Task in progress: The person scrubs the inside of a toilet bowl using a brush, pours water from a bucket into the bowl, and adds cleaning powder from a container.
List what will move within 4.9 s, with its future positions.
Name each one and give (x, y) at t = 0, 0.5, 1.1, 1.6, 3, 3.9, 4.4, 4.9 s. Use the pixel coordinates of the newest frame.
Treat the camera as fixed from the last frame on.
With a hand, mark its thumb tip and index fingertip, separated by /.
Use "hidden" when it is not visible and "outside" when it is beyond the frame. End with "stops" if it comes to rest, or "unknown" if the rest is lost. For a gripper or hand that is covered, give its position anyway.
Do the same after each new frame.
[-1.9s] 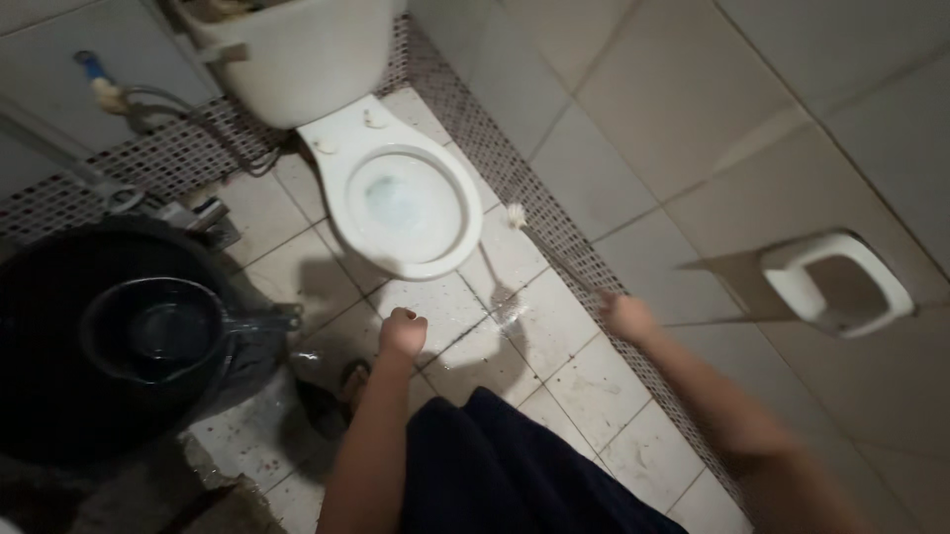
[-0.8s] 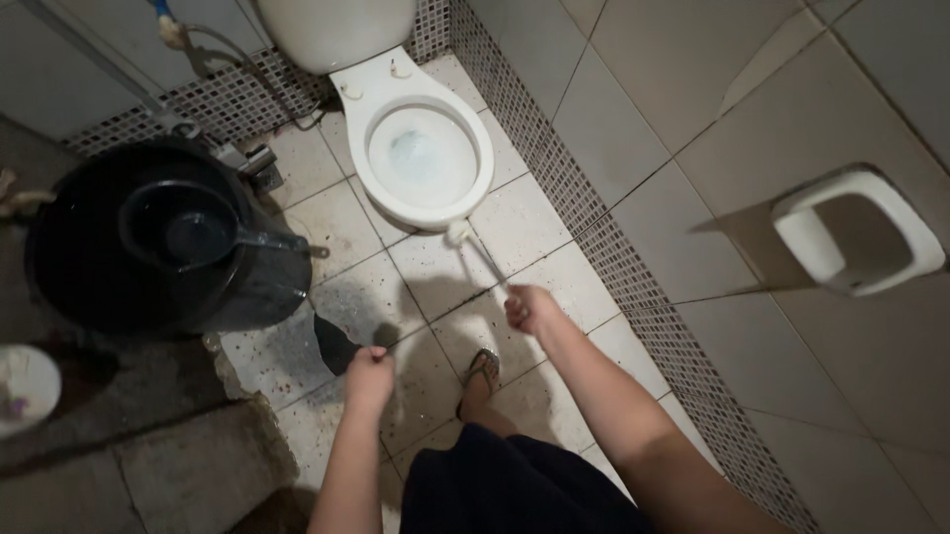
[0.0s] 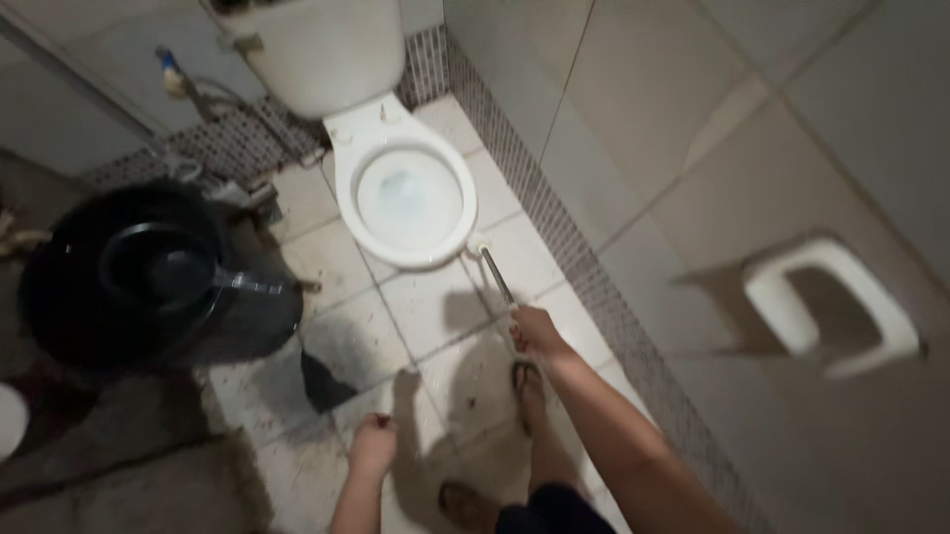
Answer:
long-handled toilet brush: (497, 277) (499, 186) (526, 185) (544, 302) outside outside outside outside
left hand: (391, 421)/(386, 418) (463, 334)/(458, 330) (477, 327)/(469, 324) (479, 345)/(475, 343) outside outside outside unknown
right hand: (512, 309)/(510, 312) (518, 231)/(516, 228) (548, 220)/(554, 220) (546, 282)/(542, 299) outside outside outside outside

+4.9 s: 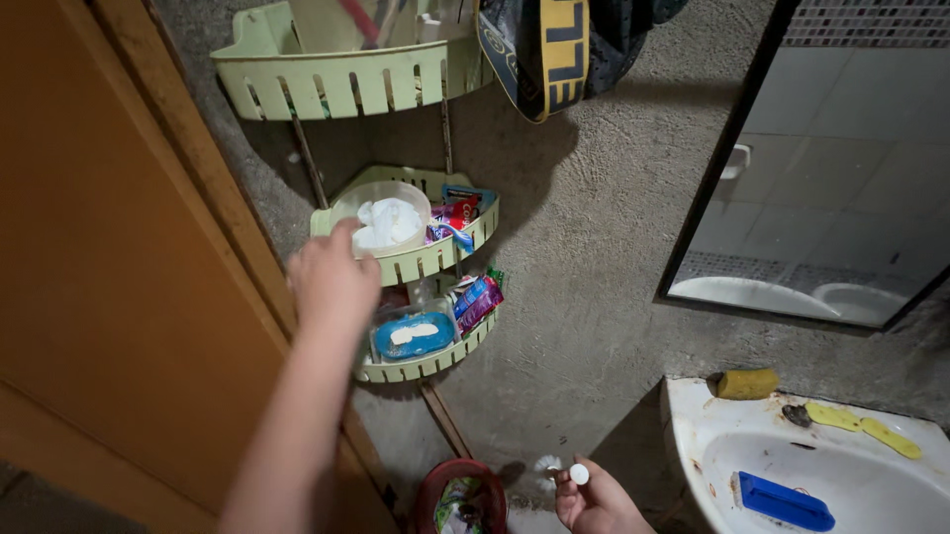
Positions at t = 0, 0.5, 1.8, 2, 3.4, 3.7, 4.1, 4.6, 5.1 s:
long-handled toilet brush: (563, 470) (582, 478) (590, 528) outside outside outside outside outside outside
plastic bowl of white cleaning powder: (383, 220) (372, 190) (516, 386) (518, 410) outside outside outside outside outside
left hand: (371, 265)/(356, 232) (337, 235)/(348, 224) (467, 433)/(485, 417) (469, 454)/(488, 443) outside outside outside outside outside
right hand: (577, 457)/(568, 473) (588, 462)/(582, 480) (600, 517)/(587, 532) outside outside outside outside outside outside

